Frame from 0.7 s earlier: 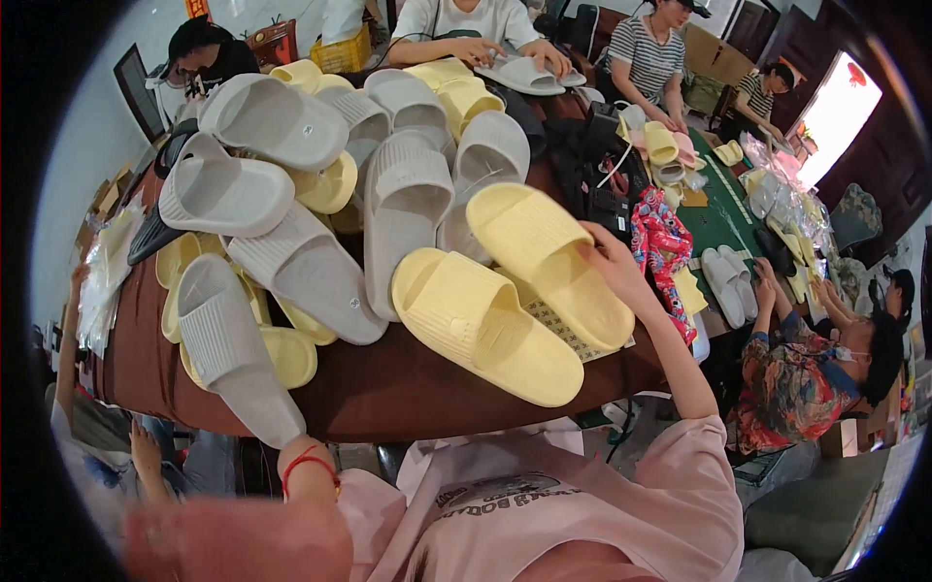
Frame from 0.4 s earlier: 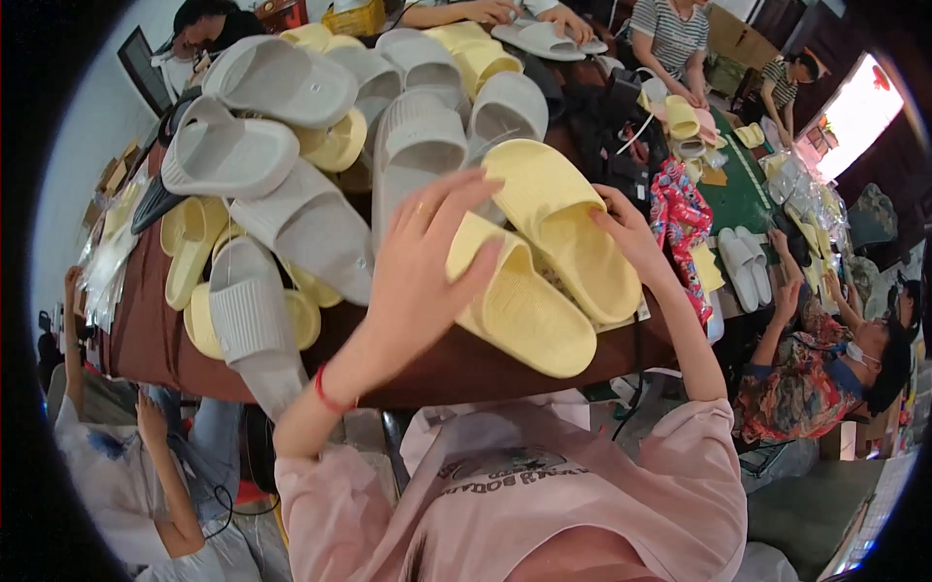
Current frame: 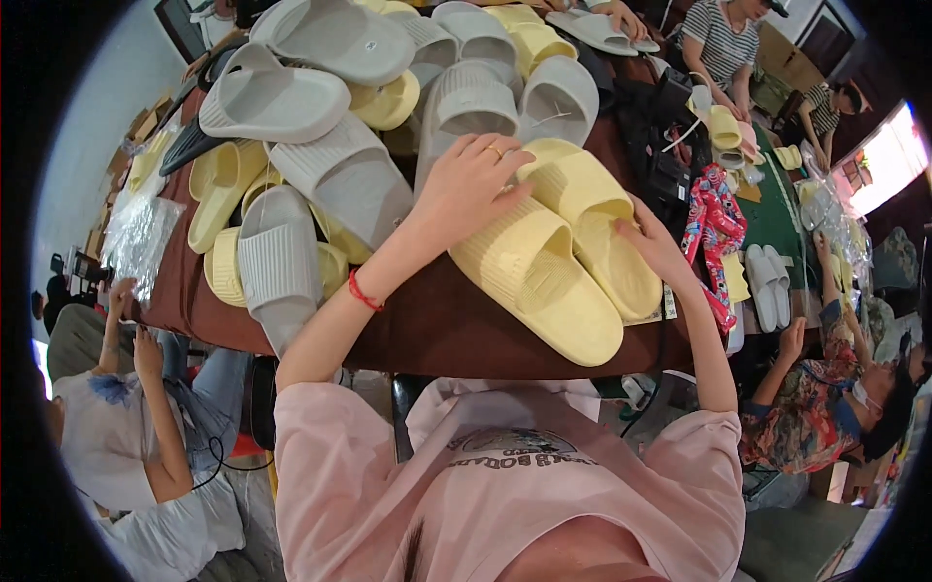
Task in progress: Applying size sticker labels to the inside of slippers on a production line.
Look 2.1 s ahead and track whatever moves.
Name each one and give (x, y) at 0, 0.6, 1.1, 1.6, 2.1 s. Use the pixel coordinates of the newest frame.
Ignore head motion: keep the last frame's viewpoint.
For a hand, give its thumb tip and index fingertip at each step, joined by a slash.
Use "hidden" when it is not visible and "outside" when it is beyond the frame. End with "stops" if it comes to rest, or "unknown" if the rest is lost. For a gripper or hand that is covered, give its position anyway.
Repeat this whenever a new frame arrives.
yellow ribbed slipper: (533, 276) (466, 168) (469, 187) stops
yellow ribbed slipper: (594, 228) (595, 199) (562, 216) stops
yellow sheet of size stickers: (622, 270) (622, 270) (626, 272) (601, 308) (624, 312)
left hand: (524, 188)/(534, 160) (510, 185)/(560, 160) (519, 292)/(556, 260) (556, 344)/(571, 319) (549, 335)/(562, 318)
right hand: (617, 224)/(613, 195) (621, 203)/(615, 180) (604, 273)/(604, 234) (603, 315)/(609, 276) (618, 334)/(620, 292)

